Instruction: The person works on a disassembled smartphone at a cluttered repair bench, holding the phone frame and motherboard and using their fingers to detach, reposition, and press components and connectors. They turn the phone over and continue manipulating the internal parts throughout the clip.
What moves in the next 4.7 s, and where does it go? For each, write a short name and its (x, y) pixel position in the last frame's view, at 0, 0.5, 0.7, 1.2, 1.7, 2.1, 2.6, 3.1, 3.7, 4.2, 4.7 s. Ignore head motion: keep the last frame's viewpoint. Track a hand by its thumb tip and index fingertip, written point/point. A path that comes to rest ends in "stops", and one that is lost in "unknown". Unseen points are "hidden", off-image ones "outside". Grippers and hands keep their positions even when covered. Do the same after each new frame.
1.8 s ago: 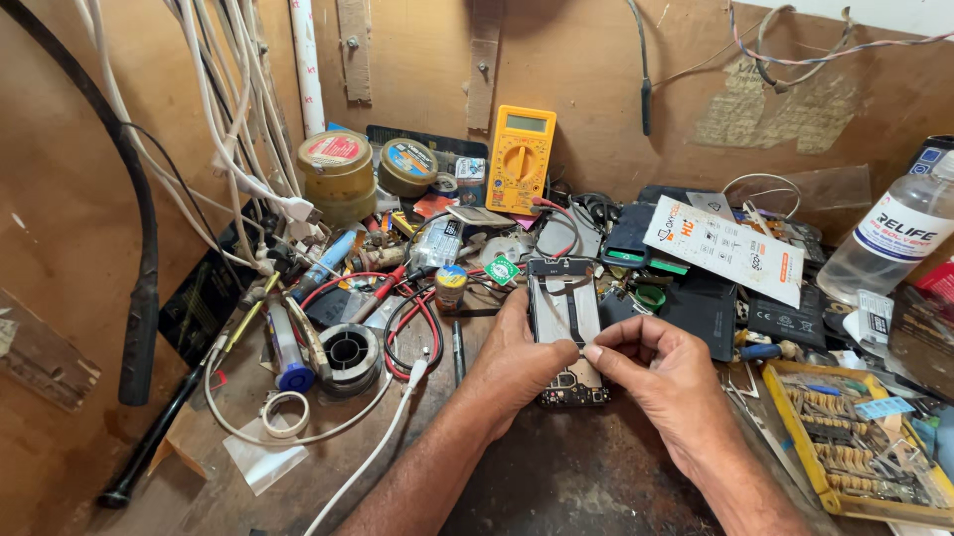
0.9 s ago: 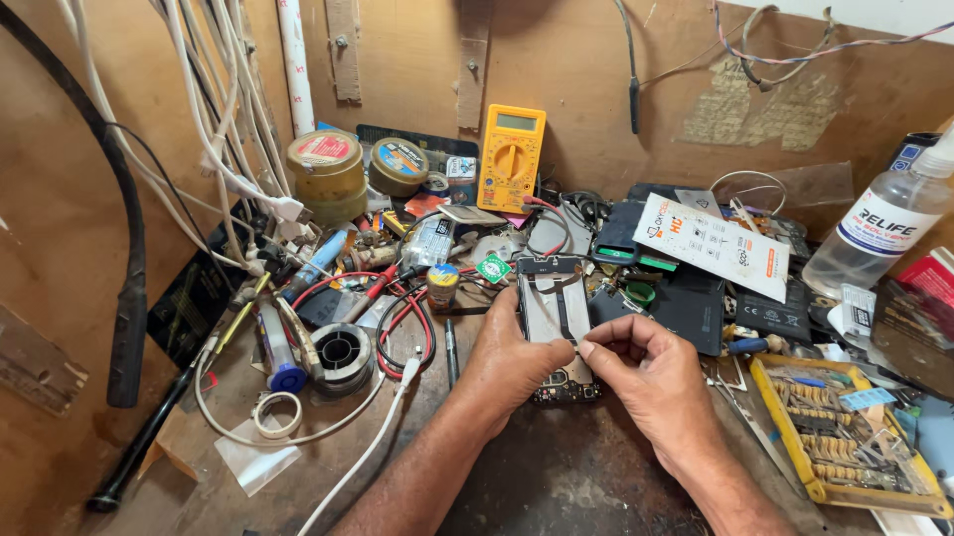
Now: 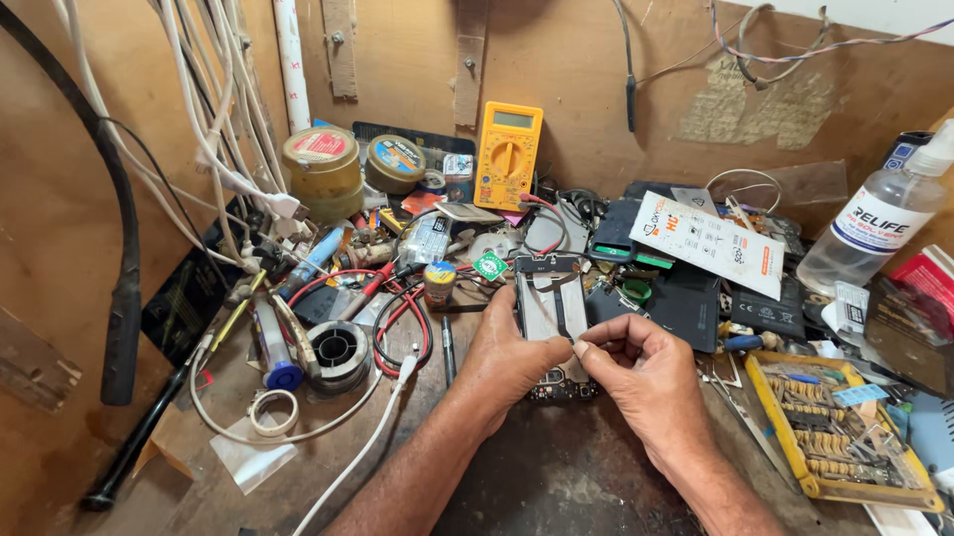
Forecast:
disassembled smartphone: (555, 326) (554, 327) (556, 327) (552, 334) (554, 331) (545, 325) (532, 322) (531, 319) (543, 317) (552, 325) (551, 328)
left hand: (563, 345)/(543, 291) (567, 343)/(546, 288) (568, 342)/(547, 288) (548, 342)/(542, 301) (548, 339)/(542, 298) (540, 335)/(527, 295) (530, 330)/(520, 288) (532, 328)/(530, 284) (546, 329)/(532, 278) (562, 343)/(542, 288) (561, 345)/(541, 291)
right hand: (580, 349)/(583, 344) (583, 341)/(584, 337) (579, 343)/(584, 341) (570, 350)/(588, 349) (585, 343)/(588, 341) (588, 352)/(598, 330) (551, 382)/(563, 338) (556, 382)/(567, 336) (594, 343)/(603, 325) (585, 339)/(595, 323) (582, 344)/(591, 327)

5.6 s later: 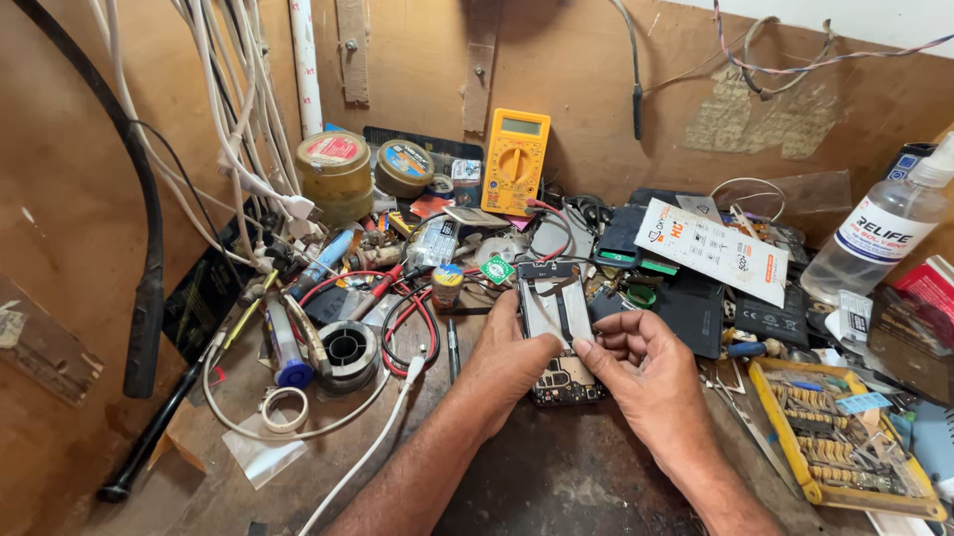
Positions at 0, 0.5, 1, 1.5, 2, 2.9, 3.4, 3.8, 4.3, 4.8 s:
left hand: (554, 341)/(543, 301) (550, 350)/(538, 299) (556, 347)/(545, 295) (556, 349)/(546, 295) (562, 351)/(547, 301) (571, 351)/(551, 303) (572, 351)/(550, 302) (570, 349)/(553, 300) (555, 347)/(552, 299) (555, 349)/(553, 303)
right hand: (583, 347)/(595, 332) (582, 351)/(593, 333) (582, 349)/(597, 335) (581, 354)/(596, 337) (585, 352)/(595, 333) (585, 350)/(598, 329) (587, 353)/(597, 332) (588, 353)/(596, 332) (605, 345)/(609, 338) (589, 366)/(596, 352)

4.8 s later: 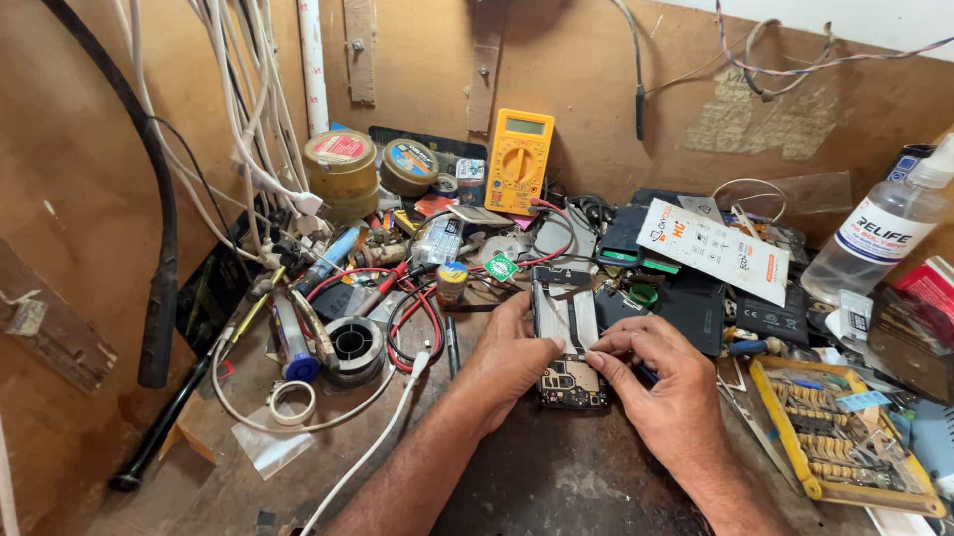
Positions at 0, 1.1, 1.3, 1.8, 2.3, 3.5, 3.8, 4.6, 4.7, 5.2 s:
left hand: (558, 345)/(557, 300) (566, 344)/(565, 304) (571, 353)/(561, 302) (575, 353)/(558, 302) (575, 355)/(561, 305) (573, 345)/(555, 302) (572, 346)/(554, 301) (580, 348)/(557, 304) stops
right hand: (592, 361)/(600, 347) (600, 351)/(604, 344) (605, 348)/(609, 342) (601, 352)/(606, 344) (591, 356)/(598, 351) (591, 345)/(602, 328) stops

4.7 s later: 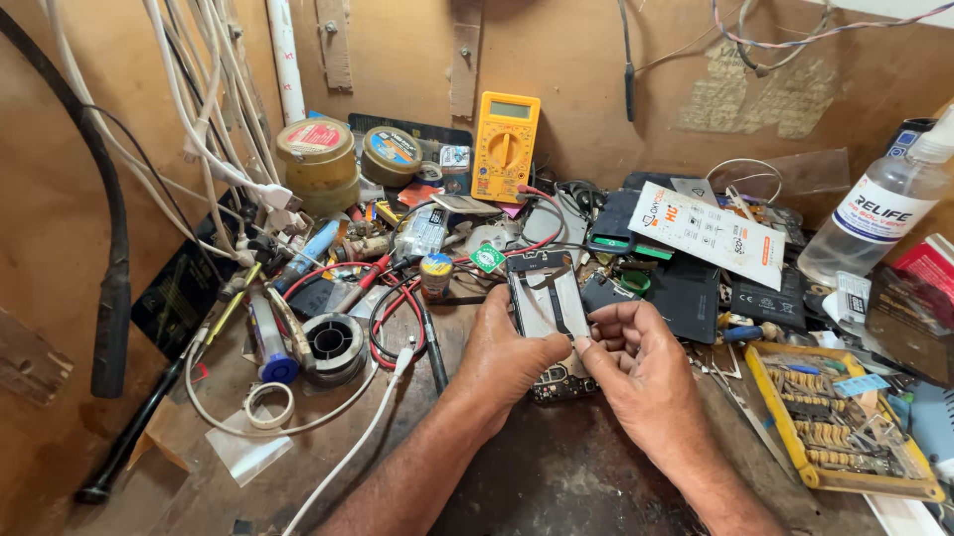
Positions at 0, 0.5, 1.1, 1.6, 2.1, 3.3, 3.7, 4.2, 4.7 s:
disassembled smartphone: (552, 325) (549, 325) (548, 323) (547, 294) (601, 358) (573, 343) (574, 341) (577, 349) (581, 348)
left hand: (566, 341)/(542, 296) (566, 339)/(544, 294) (563, 338)/(541, 295) (540, 280)/(536, 258) (567, 281)/(585, 294) (561, 318)/(556, 293) (562, 318)/(557, 294) (563, 323)/(563, 297) (560, 328)/(559, 300)
right hand: (582, 342)/(594, 322) (577, 344)/(590, 326) (588, 340)/(592, 322) (603, 323)/(611, 307) (655, 304)/(667, 280) (578, 311)/(588, 297) (576, 321)/(584, 304) (574, 320)/(588, 308) (597, 312)/(612, 312)

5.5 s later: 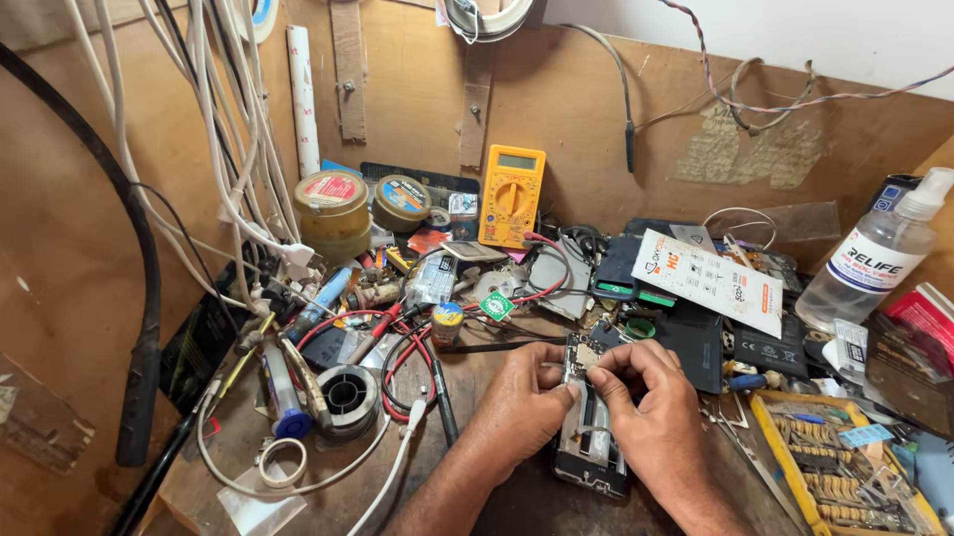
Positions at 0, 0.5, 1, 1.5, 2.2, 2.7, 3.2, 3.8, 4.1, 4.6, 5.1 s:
disassembled smartphone: (593, 415) (587, 410) (584, 413) (586, 412) (592, 405) (596, 391) (578, 386) (568, 387) (566, 388) (565, 392) (565, 399)
left hand: (576, 390)/(570, 360) (580, 394)/(567, 358) (586, 402)/(570, 359) (583, 382)/(574, 359) (587, 374)/(579, 357) (591, 363)/(581, 349) (567, 364)/(554, 352) (563, 360)/(549, 350) (559, 363)/(547, 353) (559, 366)/(545, 358) (561, 371)/(544, 358)
right hand: (593, 373)/(604, 376) (584, 371)/(600, 372) (582, 372)/(599, 372) (585, 369)/(602, 372) (619, 360)/(627, 360) (627, 360)/(632, 350) (597, 379)/(596, 354) (584, 382)/(588, 352) (581, 382)/(575, 352) (577, 398)/(570, 358) (580, 403)/(567, 362)

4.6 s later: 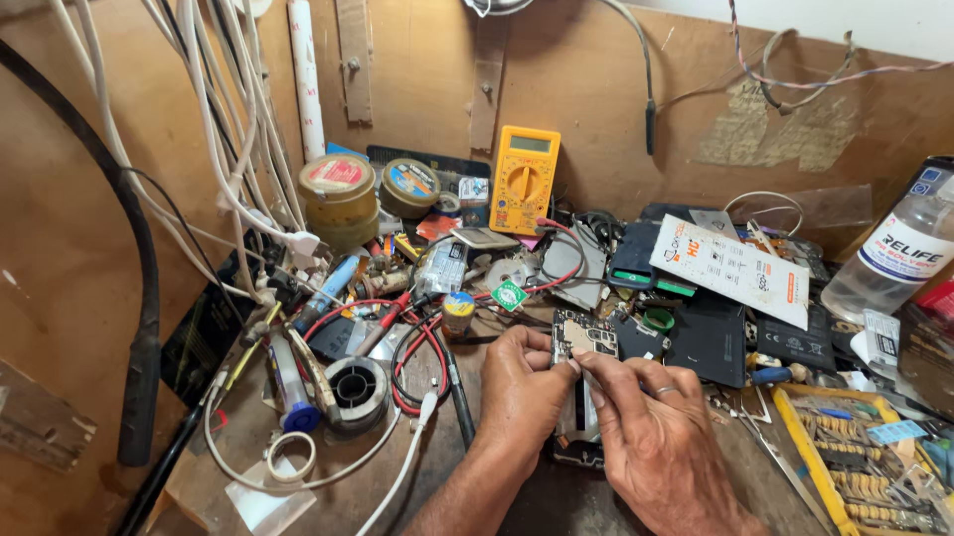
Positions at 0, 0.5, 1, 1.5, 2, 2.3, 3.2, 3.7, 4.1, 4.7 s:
disassembled smartphone: (583, 389) (583, 395) (588, 392) (583, 396) (595, 389) (593, 381) (595, 368) stops
left hand: (576, 360)/(561, 351) (578, 365)/(560, 351) (580, 363)/(561, 347) (573, 367)/(567, 349) (583, 363)/(574, 338) (581, 359)/(574, 332) (579, 350)/(570, 322) stops
right hand: (596, 396)/(591, 354) (600, 401)/(587, 358) (629, 379)/(622, 347) (604, 402)/(588, 362) (667, 378)/(657, 350) (660, 380)/(660, 349) (618, 382)/(636, 347) (609, 354)/(617, 344) (605, 352)/(613, 345) (619, 365)/(616, 345)

